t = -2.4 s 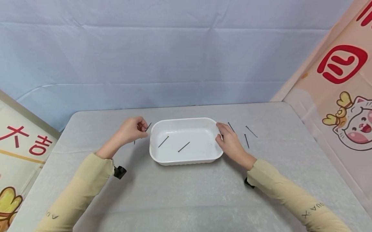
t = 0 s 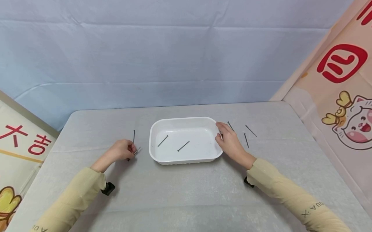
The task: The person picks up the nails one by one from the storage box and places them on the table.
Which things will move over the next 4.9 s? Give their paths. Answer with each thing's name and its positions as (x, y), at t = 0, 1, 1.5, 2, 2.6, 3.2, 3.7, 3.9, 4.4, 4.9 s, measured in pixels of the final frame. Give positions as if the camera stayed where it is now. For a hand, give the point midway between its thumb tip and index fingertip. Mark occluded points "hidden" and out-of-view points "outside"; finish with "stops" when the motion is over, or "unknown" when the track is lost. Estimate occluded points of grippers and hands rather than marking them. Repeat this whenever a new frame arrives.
left hand: (138, 155) (138, 153) (142, 147) (145, 143) (149, 138) (155, 133) (161, 130) (164, 130) (169, 128) (175, 128)

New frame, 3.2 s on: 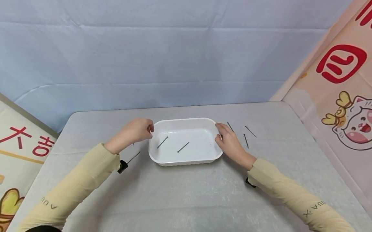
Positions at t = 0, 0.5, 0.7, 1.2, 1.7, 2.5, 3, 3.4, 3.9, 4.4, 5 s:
left hand: (155, 134) (161, 132) (164, 131) (169, 129) (175, 129) (186, 133) (190, 133) (191, 135) (192, 139) (192, 141) (190, 143)

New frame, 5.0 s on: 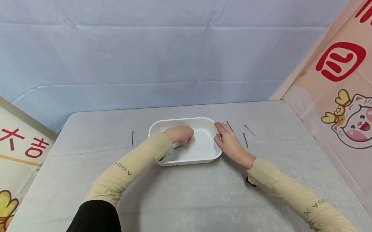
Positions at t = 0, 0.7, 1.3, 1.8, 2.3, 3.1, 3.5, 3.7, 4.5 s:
dark metal nail: (180, 146) (180, 143) hidden hidden hidden (188, 133) (186, 131) (184, 130) (176, 126)
left hand: (189, 142) (187, 141) (190, 139) (193, 135) (193, 133) (193, 134) (190, 132) (188, 130) (179, 126)

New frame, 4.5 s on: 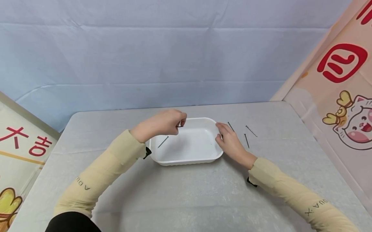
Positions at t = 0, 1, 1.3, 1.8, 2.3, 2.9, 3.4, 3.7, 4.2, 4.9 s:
dark metal nail: (178, 127) (163, 128) (158, 128) (151, 129) (143, 132) (135, 137) (129, 142) (127, 141) (124, 142) (120, 144)
left hand: (181, 127) (167, 129) (163, 129) (156, 130) (148, 133) (141, 136) (136, 138) (134, 138) (131, 137) (126, 139)

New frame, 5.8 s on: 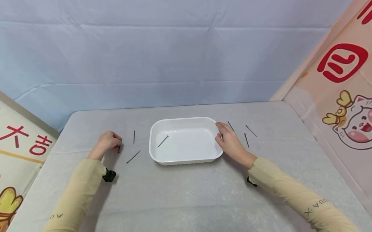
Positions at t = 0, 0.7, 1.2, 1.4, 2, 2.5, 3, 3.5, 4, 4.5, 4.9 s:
left hand: (125, 143) (125, 137) (130, 130) (133, 128) (141, 124) (149, 122) (156, 121) (164, 121) (170, 125) (174, 127) (177, 127)

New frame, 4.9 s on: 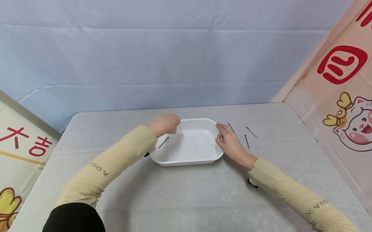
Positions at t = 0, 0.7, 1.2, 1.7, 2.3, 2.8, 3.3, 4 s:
dark metal nail: (163, 142) (163, 142) hidden hidden hidden (171, 148) hidden hidden
left hand: (178, 128) (182, 130) (181, 131) (179, 132) (180, 132) (176, 139) (175, 142) (181, 141)

